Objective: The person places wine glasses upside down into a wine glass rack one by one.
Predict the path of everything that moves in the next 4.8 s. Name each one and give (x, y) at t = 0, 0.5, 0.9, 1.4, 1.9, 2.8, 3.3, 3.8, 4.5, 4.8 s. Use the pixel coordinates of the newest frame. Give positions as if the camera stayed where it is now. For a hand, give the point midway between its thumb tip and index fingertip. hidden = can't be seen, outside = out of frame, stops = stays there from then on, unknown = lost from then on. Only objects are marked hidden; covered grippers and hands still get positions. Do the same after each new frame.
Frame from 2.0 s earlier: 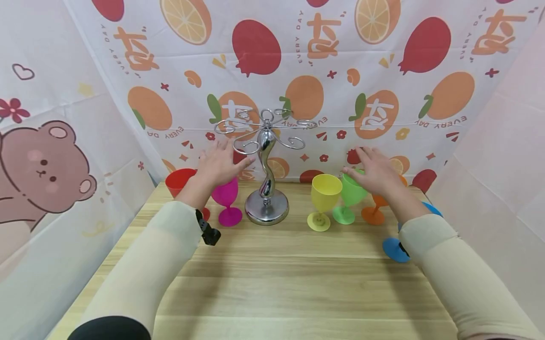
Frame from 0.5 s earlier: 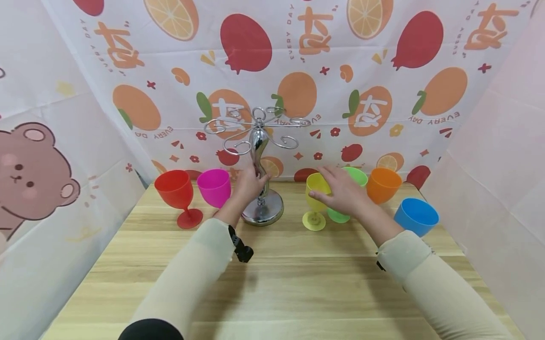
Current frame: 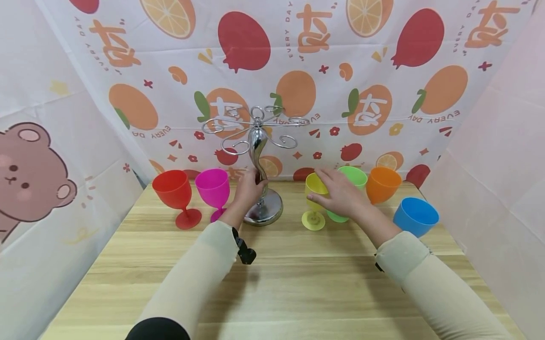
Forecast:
chrome wine glass rack: (258, 166) (260, 169) (261, 173) (263, 180) (265, 184) stops
left hand: (250, 179) (253, 183) (255, 187) (257, 197) (260, 204) (261, 207) (261, 205) (259, 201) (251, 208) (262, 218)

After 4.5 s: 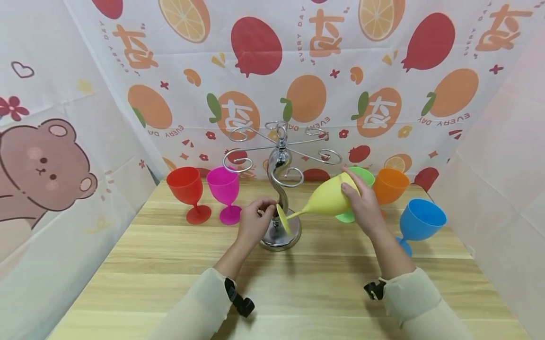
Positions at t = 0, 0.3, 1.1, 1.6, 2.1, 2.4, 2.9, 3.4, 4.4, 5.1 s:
yellow plastic wine glass: (323, 200) (320, 201) (308, 207) (306, 208) (306, 208) (304, 210) (302, 213) (298, 212) (310, 209) (311, 203)
left hand: (260, 205) (272, 216) (300, 212) (297, 213) (295, 211) (291, 211) (291, 212) (290, 213) (292, 213) (291, 206)
right hand: (328, 175) (327, 177) (314, 186) (312, 189) (312, 192) (311, 197) (307, 205) (302, 210) (295, 220) (296, 215)

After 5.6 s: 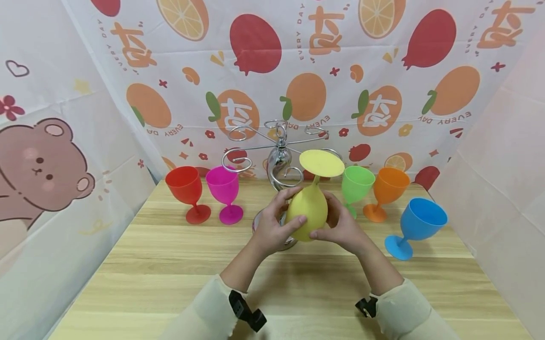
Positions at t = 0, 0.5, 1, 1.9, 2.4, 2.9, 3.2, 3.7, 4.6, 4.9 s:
yellow plastic wine glass: (310, 201) (307, 198) (303, 196) (291, 194) (286, 195) (284, 198) (284, 199) (281, 202) (286, 205) (287, 205)
left hand: (291, 202) (286, 198) (283, 197) (271, 190) (265, 193) (262, 196) (261, 197) (259, 199) (264, 203) (266, 204)
right hand: (296, 212) (296, 206) (295, 205) (285, 201) (281, 202) (278, 205) (277, 206) (275, 209) (278, 213) (280, 213)

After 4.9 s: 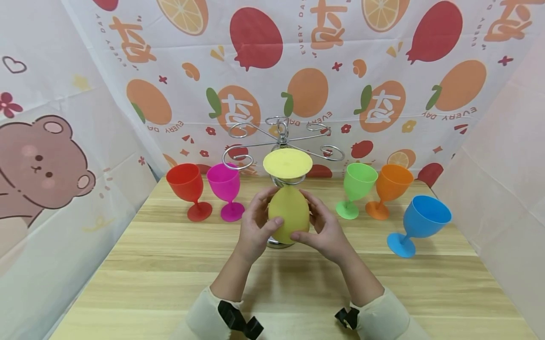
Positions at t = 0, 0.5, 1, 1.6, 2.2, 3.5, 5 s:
left hand: (267, 201) (270, 202) (273, 202) (273, 202) (273, 203) (271, 202) (265, 188)

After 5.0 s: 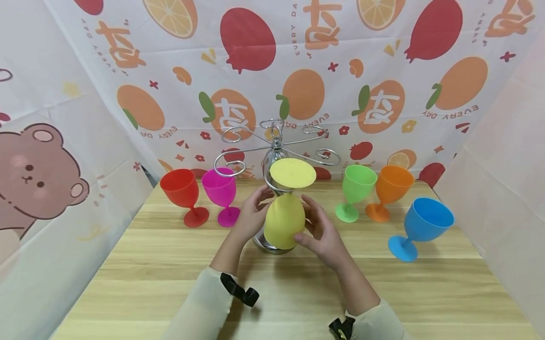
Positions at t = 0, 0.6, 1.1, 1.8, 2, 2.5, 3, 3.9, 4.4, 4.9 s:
chrome wine glass rack: (272, 183) (272, 183) (272, 183) (271, 184) (272, 184) (273, 185) (278, 185) (287, 183) stops
yellow plastic wine glass: (286, 210) (287, 211) (287, 211) (287, 211) (288, 210) (300, 207) (316, 201) (330, 182) stops
left hand: (261, 193) (268, 198) (269, 200) (268, 200) (267, 198) (268, 197) (269, 198) (275, 193) stops
right hand: (284, 215) (311, 188) (320, 164) (311, 163) (312, 162) (317, 156) (321, 144) (314, 124) stops

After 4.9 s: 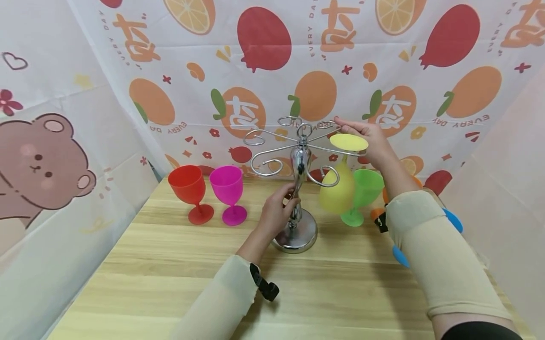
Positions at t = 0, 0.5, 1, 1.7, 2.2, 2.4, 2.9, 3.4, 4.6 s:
blue plastic wine glass: (453, 222) (453, 222) (453, 222) (453, 222) (454, 250) (454, 249) (456, 250) (457, 254) hidden
left hand: (286, 193) (285, 194) (286, 195) (285, 196) (285, 196) (285, 196) (284, 195) (282, 197) (290, 208)
right hand: (324, 123) (337, 123) (375, 157) (403, 206) (405, 209) (405, 209) (406, 210) (406, 210) (380, 209)

